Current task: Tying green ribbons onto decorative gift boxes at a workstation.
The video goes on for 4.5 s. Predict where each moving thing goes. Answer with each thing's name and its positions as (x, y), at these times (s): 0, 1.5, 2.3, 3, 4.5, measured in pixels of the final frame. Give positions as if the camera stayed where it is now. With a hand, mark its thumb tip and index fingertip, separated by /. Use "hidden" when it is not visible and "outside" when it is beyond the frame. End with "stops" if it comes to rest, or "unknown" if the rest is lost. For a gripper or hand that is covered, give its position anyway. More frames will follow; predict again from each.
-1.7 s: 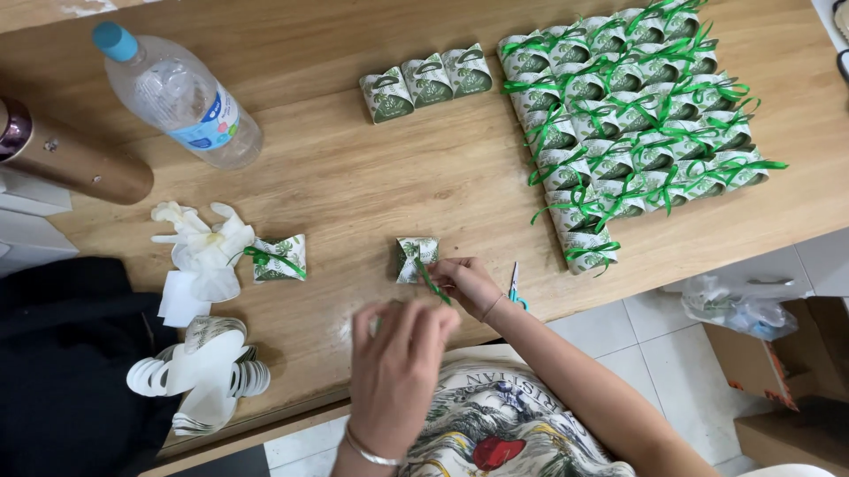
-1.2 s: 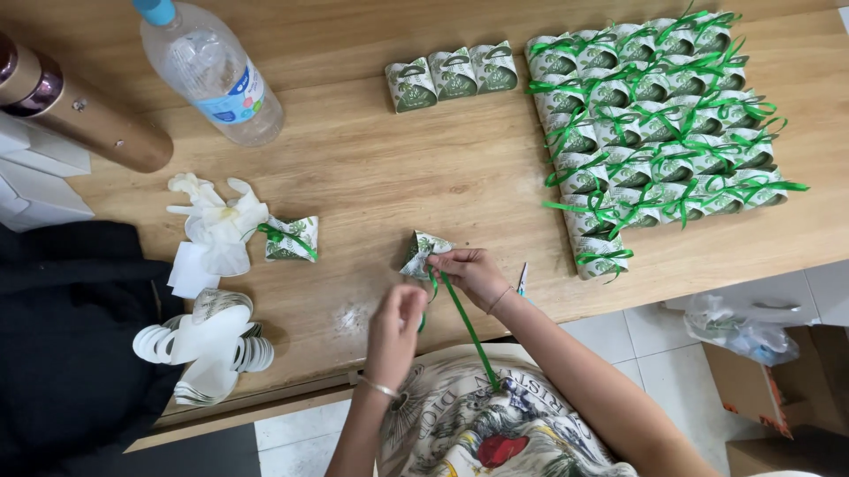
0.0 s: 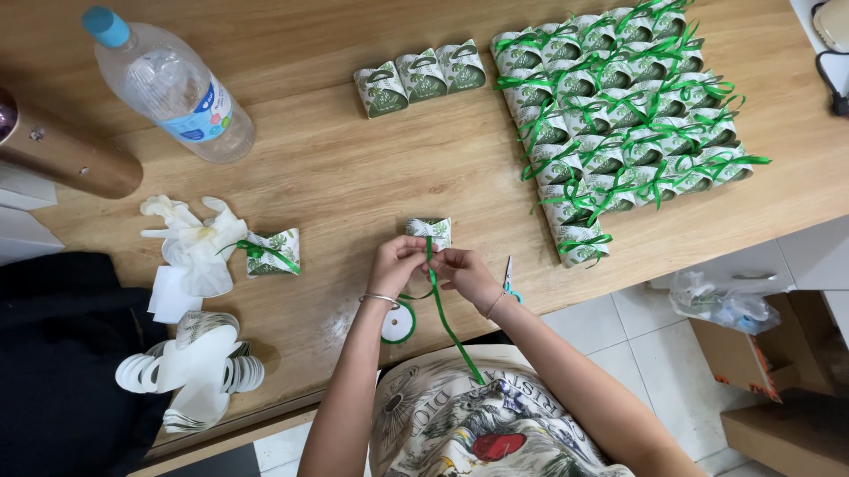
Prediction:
green and white gift box: (428, 235) (421, 241) (424, 239) (424, 237) (412, 250)
green satin ribbon: (432, 272) (426, 268) (427, 258) (428, 257) (397, 263)
left hand: (425, 254)/(429, 244) (423, 272)/(419, 262) (421, 256)/(407, 247) (427, 266)/(431, 252) (346, 288)/(341, 299)
right hand: (434, 264)/(429, 267) (431, 262)/(426, 263) (438, 259)/(445, 237) (438, 265)/(441, 241) (429, 252)/(440, 242)

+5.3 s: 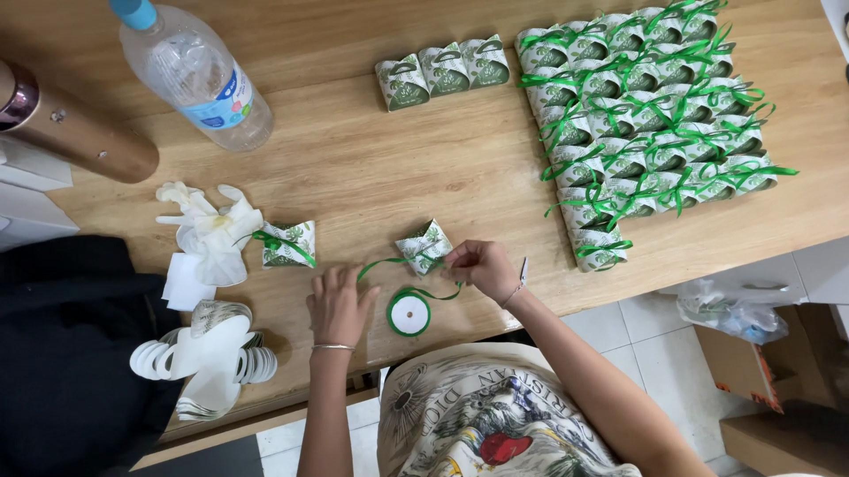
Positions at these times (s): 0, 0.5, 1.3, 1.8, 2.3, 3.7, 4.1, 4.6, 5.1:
green and white gift box: (424, 248) (424, 248) (423, 219) (419, 223) (414, 222) (415, 220) (414, 223) (409, 221) (415, 216)
green satin ribbon: (414, 264) (421, 274) (427, 239) (417, 241) (414, 242) (420, 249) stops
left hand: (379, 290)/(360, 266) (403, 290)/(392, 289) (399, 238)/(411, 237) (407, 241)/(410, 232) (412, 239)/(405, 238) (422, 248)/(411, 243) (412, 241)/(410, 236) (419, 252)/(421, 242) (414, 249)/(413, 245)
right hand: (446, 270)/(450, 262) (451, 267)/(447, 271) (445, 245)/(443, 246) (444, 229)/(443, 234) (424, 231)/(419, 223) (426, 242)/(423, 240) (423, 228)/(423, 226) (427, 237)/(425, 232) (431, 248)/(426, 240)

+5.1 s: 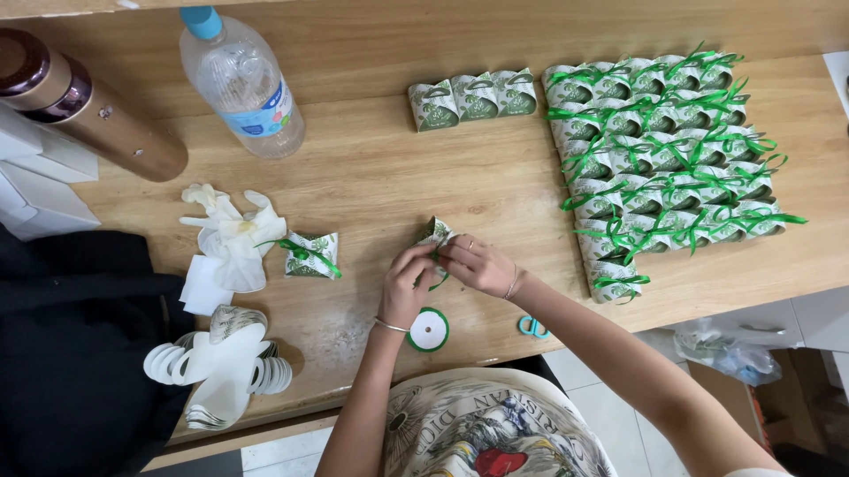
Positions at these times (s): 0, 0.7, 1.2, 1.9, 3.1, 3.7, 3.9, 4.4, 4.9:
green satin ribbon: (440, 266) (439, 265) (445, 254) (456, 251) (435, 240) stops
left hand: (431, 268)/(431, 264) (434, 250)/(440, 249) (438, 245)/(439, 244) (445, 272)/(442, 268) (416, 248)/(415, 251) (422, 248)/(422, 250) (418, 246)/(420, 246) (419, 245)/(419, 246) (418, 242)/(415, 241)
right hand: (449, 268)/(446, 260) (454, 275)/(455, 270) (458, 264)/(455, 260) (471, 230)/(471, 225) (468, 214)/(471, 212) (459, 230)/(456, 226) (466, 220)/(463, 219) (470, 218)/(468, 218) (459, 230)/(464, 222)

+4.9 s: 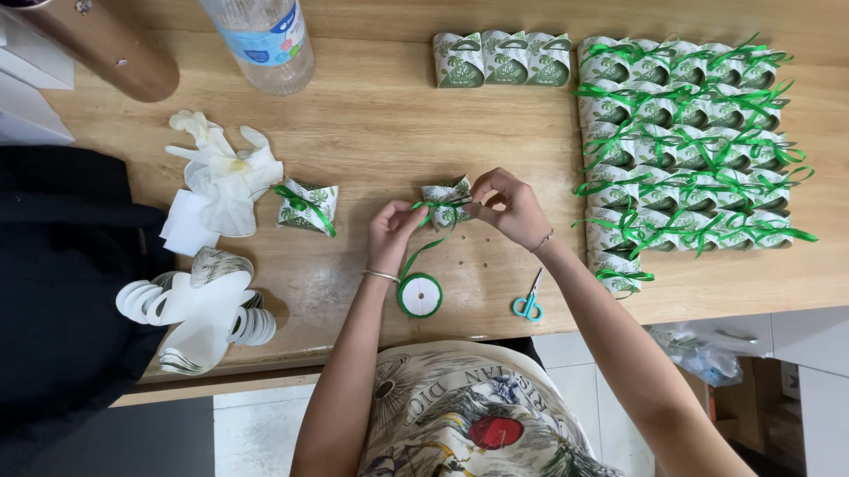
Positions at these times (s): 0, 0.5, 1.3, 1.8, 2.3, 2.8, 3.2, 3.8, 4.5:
left hand: (422, 212)/(418, 210) (430, 217)/(430, 206) (434, 219)/(440, 213) (420, 191)/(405, 180) (420, 173)/(417, 177) (413, 186)/(416, 185) (410, 202)/(407, 199) (413, 194)/(411, 190) (414, 205)/(418, 206)
right hand: (469, 206)/(475, 197) (464, 206)/(475, 206) (469, 201)/(469, 184) (467, 202)/(465, 179) (466, 204)/(464, 185) stops

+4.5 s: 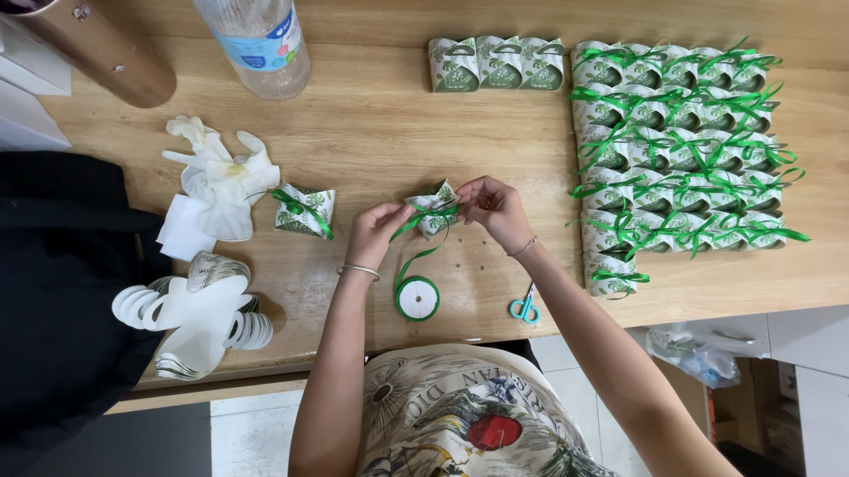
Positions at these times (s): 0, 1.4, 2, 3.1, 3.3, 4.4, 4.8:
left hand: (409, 210)/(412, 211) (403, 197)/(404, 177) (412, 194)/(411, 190) (420, 227)/(409, 206) (427, 231)/(413, 206) (419, 219)/(410, 192) (417, 220)/(408, 194)
right hand: (469, 211)/(461, 193) (465, 214)/(459, 196) (466, 213)/(459, 197) (452, 199)/(451, 177) (442, 202)/(439, 175) (462, 182)/(464, 153) (463, 184)/(465, 151)

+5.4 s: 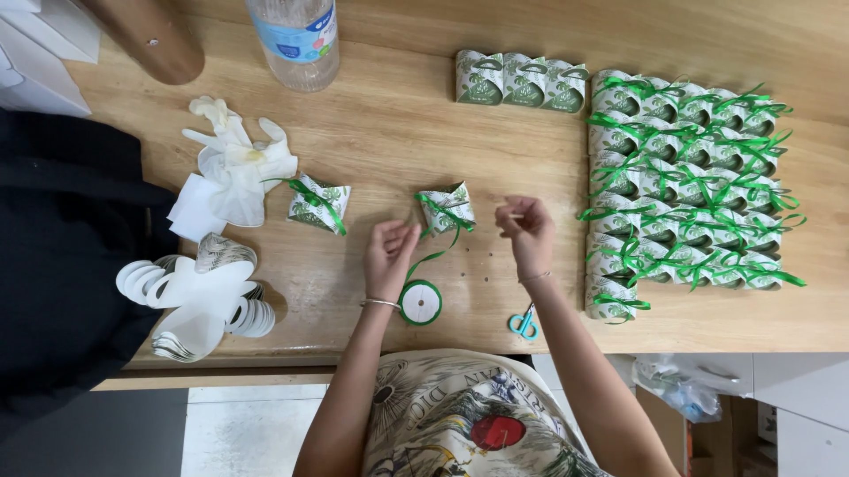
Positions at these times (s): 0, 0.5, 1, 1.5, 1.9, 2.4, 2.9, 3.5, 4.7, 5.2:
green and white gift box: (447, 208) (425, 210) (441, 194) (444, 181) stops
green satin ribbon: (447, 215) (434, 226) (441, 212) (440, 188) (438, 190) (444, 188) (439, 196) (428, 197) (449, 191) (446, 194)
left hand: (416, 230)/(401, 223) (428, 239)/(421, 239) (438, 215)/(433, 208) (448, 200)/(430, 195) (433, 193)/(428, 186) (433, 215)/(437, 206) (442, 247)/(440, 241) (437, 222)/(420, 203) (435, 220)/(432, 216) (433, 222)/(431, 233)
right hand: (500, 213)/(507, 198) (457, 231)/(457, 231) (442, 248)/(445, 241) (470, 180)/(478, 160) (451, 187)/(445, 178) (457, 190)/(461, 180) (458, 181)/(461, 165) (430, 177)/(443, 213) (474, 190)/(488, 178) (472, 198)/(479, 180)

